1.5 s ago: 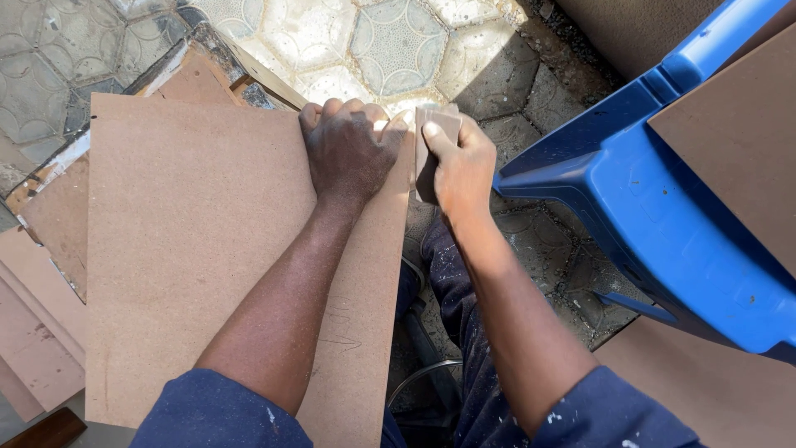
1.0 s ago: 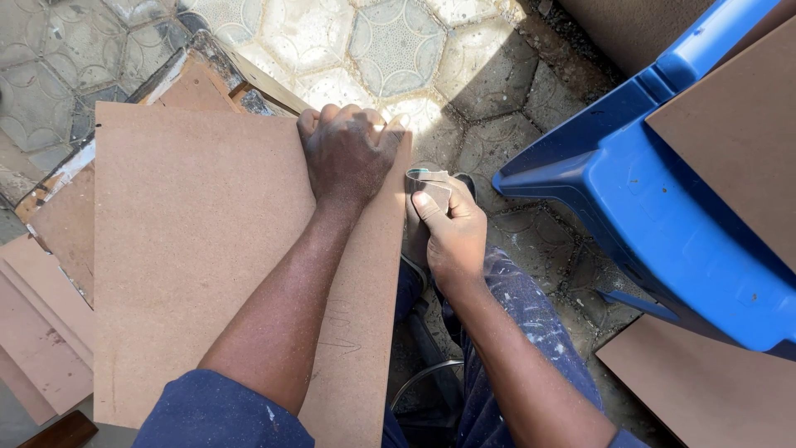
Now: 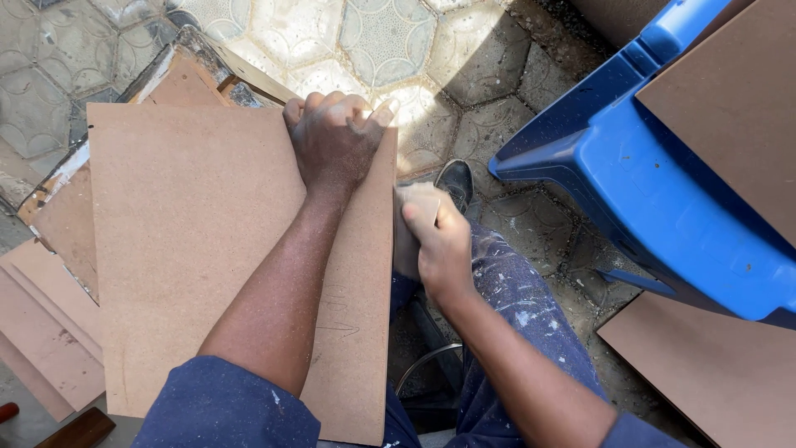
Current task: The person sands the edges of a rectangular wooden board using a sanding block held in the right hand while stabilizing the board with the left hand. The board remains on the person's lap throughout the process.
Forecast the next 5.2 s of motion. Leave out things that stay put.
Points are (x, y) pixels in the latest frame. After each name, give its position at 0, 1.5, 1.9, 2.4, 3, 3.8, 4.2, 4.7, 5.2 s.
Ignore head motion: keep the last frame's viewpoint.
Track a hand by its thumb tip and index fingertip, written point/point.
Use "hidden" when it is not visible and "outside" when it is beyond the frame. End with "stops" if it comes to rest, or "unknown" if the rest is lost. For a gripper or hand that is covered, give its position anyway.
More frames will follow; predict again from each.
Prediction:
sandpaper-wrapped sanding block: (412, 229) (410, 294) (412, 246) (409, 268) (408, 178) (395, 232) (389, 177) (381, 141) (420, 215)
left hand: (382, 112)/(366, 123) (396, 107)/(362, 130) (393, 105)/(366, 125) (378, 116)/(365, 122) (363, 108)/(366, 129) (321, 161)/(334, 135) (314, 163)/(327, 131) (316, 164)/(329, 132) (346, 162)/(340, 132)
right hand: (402, 200)/(404, 196) (402, 268)/(398, 261) (403, 220)/(404, 214) (398, 239)/(401, 247) (389, 162)/(405, 165) (376, 280)/(355, 252) (355, 220)/(350, 177) (361, 145)/(389, 103) (413, 217)/(405, 200)

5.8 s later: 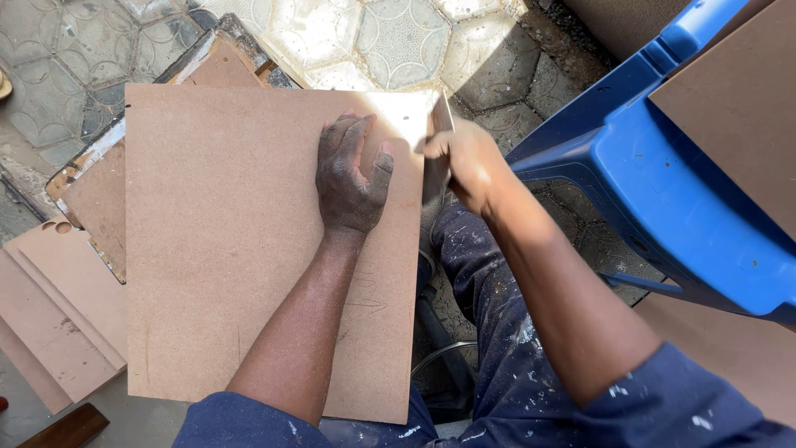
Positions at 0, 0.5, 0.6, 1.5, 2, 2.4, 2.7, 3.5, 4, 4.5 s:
large brown fibreboard panel: (276, 246) (274, 246) (275, 240) (276, 237) (278, 238) (276, 236) (270, 235) (283, 233) stops
sandpaper-wrapped sanding block: (438, 149) (431, 265) (426, 265) (434, 146) (435, 171) (434, 293) (422, 194) (457, 223) stops
left hand: (386, 144)/(374, 118) (383, 176)/(376, 149) (375, 195)/(374, 169) (397, 213)/(378, 179) (404, 209)/(377, 177) (400, 200)/(374, 173) (393, 191)/(375, 169) (423, 247)/(389, 190) (417, 157)/(383, 131) (417, 209)/(397, 163)
right hand: (420, 153)/(414, 141) (419, 299)/(410, 228) (411, 289)/(418, 224) (417, 169)/(402, 150) (435, 184)/(409, 165) (425, 301)/(412, 255) (417, 208)/(416, 168) (465, 201)/(456, 189) (463, 198)/(449, 194) (466, 194)/(454, 190)

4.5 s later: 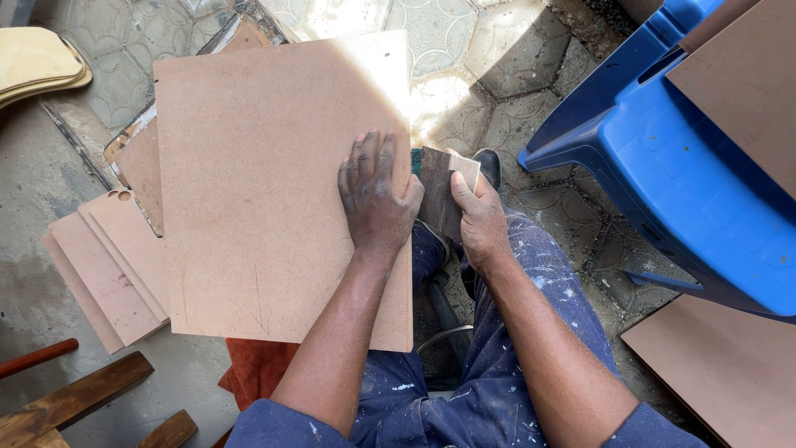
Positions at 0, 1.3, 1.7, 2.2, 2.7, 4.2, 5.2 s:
sandpaper-wrapped sanding block: (444, 193) (470, 174) (440, 208) (414, 214) (410, 206) (415, 257) (475, 216)
left hand: (410, 180)/(391, 134) (414, 195)/(398, 147) (390, 208)/(392, 176) (393, 167)/(371, 132) (396, 170)/(371, 136) (400, 189)/(376, 149) (412, 224)/(377, 182)
right hand: (455, 165)/(446, 162) (487, 156)/(480, 158) (443, 178)/(463, 164) (387, 224)/(414, 187) (398, 210)/(403, 180) (398, 250)/(415, 241) (489, 194)/(477, 192)

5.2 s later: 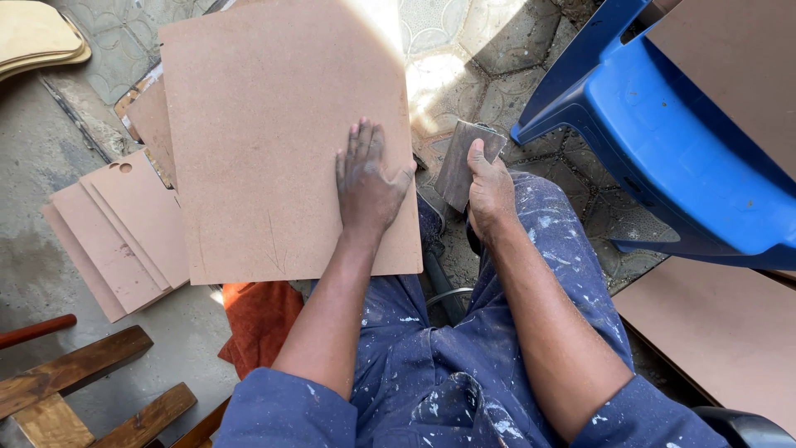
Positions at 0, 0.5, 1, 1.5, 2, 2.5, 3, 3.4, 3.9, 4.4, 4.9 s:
large brown fibreboard panel: (292, 141) (296, 141) (304, 148) (304, 147) (305, 144) (304, 135) (299, 126) (297, 133) stops
sandpaper-wrapped sanding block: (469, 165) (463, 167) (471, 170) (470, 174) (452, 210) (458, 230) (457, 228) (459, 236) (457, 232) (453, 215) (461, 221)
left hand: (410, 166)/(377, 127) (425, 234)/(406, 185) (447, 261)/(409, 190) (433, 256)/(417, 189) (422, 239)/(420, 175) (429, 221)/(428, 163) (429, 218)/(428, 167) (429, 219)/(425, 168) (428, 218)/(425, 168) (427, 218)/(424, 169) (422, 226)/(426, 175)
right hand: (482, 142)/(470, 144) (473, 139)/(460, 144) (480, 140)/(467, 146) (478, 141)/(467, 146) (427, 192)/(430, 186) (450, 216)/(452, 215) (451, 213)/(452, 214) (450, 222)/(453, 226) (449, 221)/(452, 225) (445, 200)/(448, 205) (443, 200)/(452, 210)

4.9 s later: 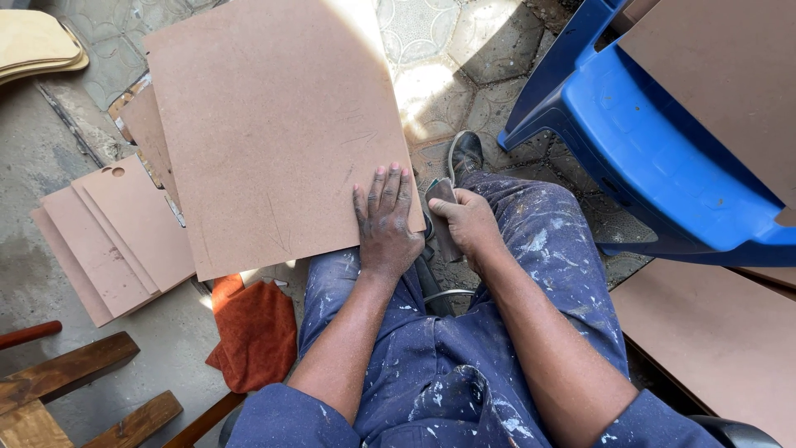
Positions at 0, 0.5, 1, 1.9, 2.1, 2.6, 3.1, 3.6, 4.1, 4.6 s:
sandpaper-wrapped sanding block: (444, 219) (442, 240) (432, 204) (449, 173) (445, 180) (429, 192) (423, 194) (428, 168) (423, 124) (424, 124)
left hand: (407, 224)/(409, 173) (408, 224)/(409, 173) (411, 225)/(410, 178) (414, 182)/(394, 134) (404, 132)/(379, 93) (401, 138)/(372, 94) (398, 145)/(371, 106) (394, 86)/(366, 57) (394, 46)/(373, 20) (401, 35)/(379, 16)
right hand: (427, 199)/(436, 208) (433, 223)/(439, 228) (424, 195)/(425, 198) (440, 162)/(445, 167) (439, 163)/(444, 166) (421, 164)/(421, 163) (412, 177)/(414, 175) (418, 150)/(416, 145) (412, 112)/(413, 88) (414, 106)/(413, 94)

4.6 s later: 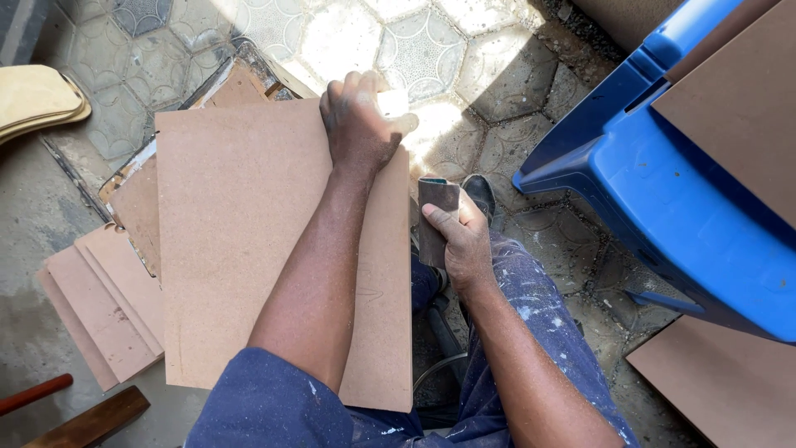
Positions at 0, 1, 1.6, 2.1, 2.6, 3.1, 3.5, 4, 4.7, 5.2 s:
large brown fibreboard panel: (285, 246) (289, 261) (286, 262) (284, 262) (287, 261) (282, 265) (270, 249) (247, 225) (241, 218) (238, 220)
sandpaper-wrapped sanding block: (438, 223) (447, 194) (448, 183) (453, 190) (460, 168) (482, 180) (465, 189) (454, 211) (451, 265) (436, 276)
left hand: (407, 117)/(383, 98) (415, 141)/(412, 145) (423, 137)/(416, 146) (423, 136)/(416, 145) (418, 137)/(412, 145) (433, 179)/(416, 149) (438, 190)/(424, 170) (414, 266)/(429, 242) (384, 265)/(373, 234) (373, 247)/(369, 216)
right hand: (426, 207)/(425, 187) (438, 181)/(443, 179) (441, 174)/(439, 176) (448, 181)/(449, 187) (456, 150)/(457, 169) (473, 163)/(479, 179) (448, 182)/(452, 175) (434, 205)/(441, 195) (434, 260)/(448, 228) (426, 251)/(423, 260)

